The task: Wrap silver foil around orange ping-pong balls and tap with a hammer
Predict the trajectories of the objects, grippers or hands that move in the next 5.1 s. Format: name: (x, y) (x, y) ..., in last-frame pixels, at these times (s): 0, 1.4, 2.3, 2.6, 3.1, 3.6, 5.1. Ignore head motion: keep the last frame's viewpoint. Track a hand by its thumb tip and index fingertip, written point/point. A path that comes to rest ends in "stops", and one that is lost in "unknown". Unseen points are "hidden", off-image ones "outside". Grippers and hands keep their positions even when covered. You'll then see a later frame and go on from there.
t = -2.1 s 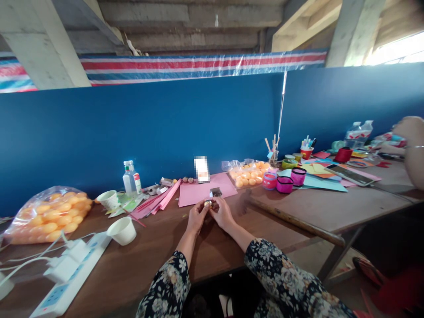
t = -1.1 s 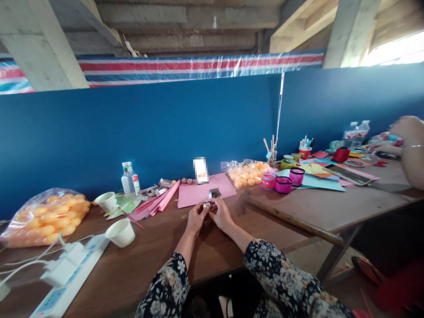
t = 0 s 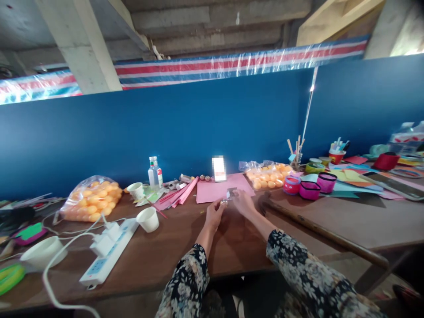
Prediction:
right hand: (234, 197)/(232, 193) (233, 193)/(233, 193) (232, 194)/(231, 193) (233, 191)/(232, 191) (232, 194)/(230, 195) (229, 200)/(228, 201) (227, 202)/(226, 204)

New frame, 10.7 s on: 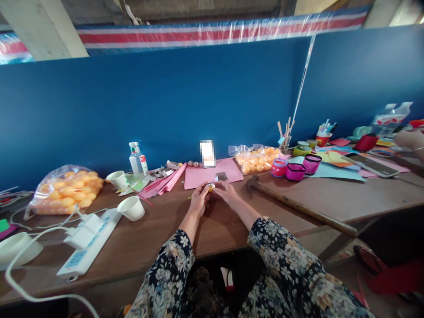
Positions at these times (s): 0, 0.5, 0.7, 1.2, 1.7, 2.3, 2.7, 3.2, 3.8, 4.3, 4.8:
claw hammer with long wooden handle: (297, 207) (297, 207) (297, 207) (297, 207) (297, 207) (297, 207) (297, 207) (297, 207) (297, 207) (275, 206) (246, 216)
right hand: (213, 189)/(213, 184) (214, 187)/(213, 183) (215, 188)/(213, 182) (215, 188)/(213, 183) (215, 187)/(213, 185) (215, 188)/(213, 186) (215, 187)/(213, 185) (214, 188)/(211, 186) (263, 193)/(264, 184) (257, 191)/(260, 197) (226, 194)/(231, 199)

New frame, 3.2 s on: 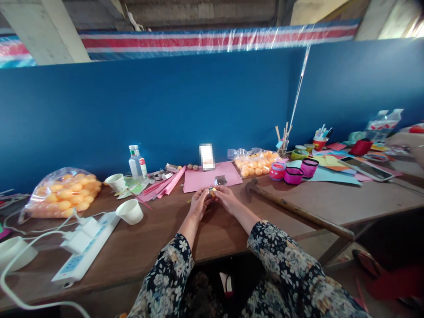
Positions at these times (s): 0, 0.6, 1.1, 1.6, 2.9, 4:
orange ping-pong ball partly covered in silver foil: (212, 192) (209, 190) (208, 190) (209, 190) (206, 189) (204, 188)
claw hammer with long wooden handle: (296, 209) (296, 209) (274, 209) (245, 220) (245, 221) (241, 224)
left hand: (209, 190)/(210, 188) (206, 189)/(207, 185) (209, 191)/(205, 185) (211, 193)/(209, 184) (204, 190)/(202, 184) (204, 189)/(202, 184)
right hand: (214, 191)/(211, 189) (262, 196)/(263, 188) (256, 195)/(260, 200) (226, 197)/(231, 202) (222, 193)/(224, 196) (219, 195)/(222, 199)

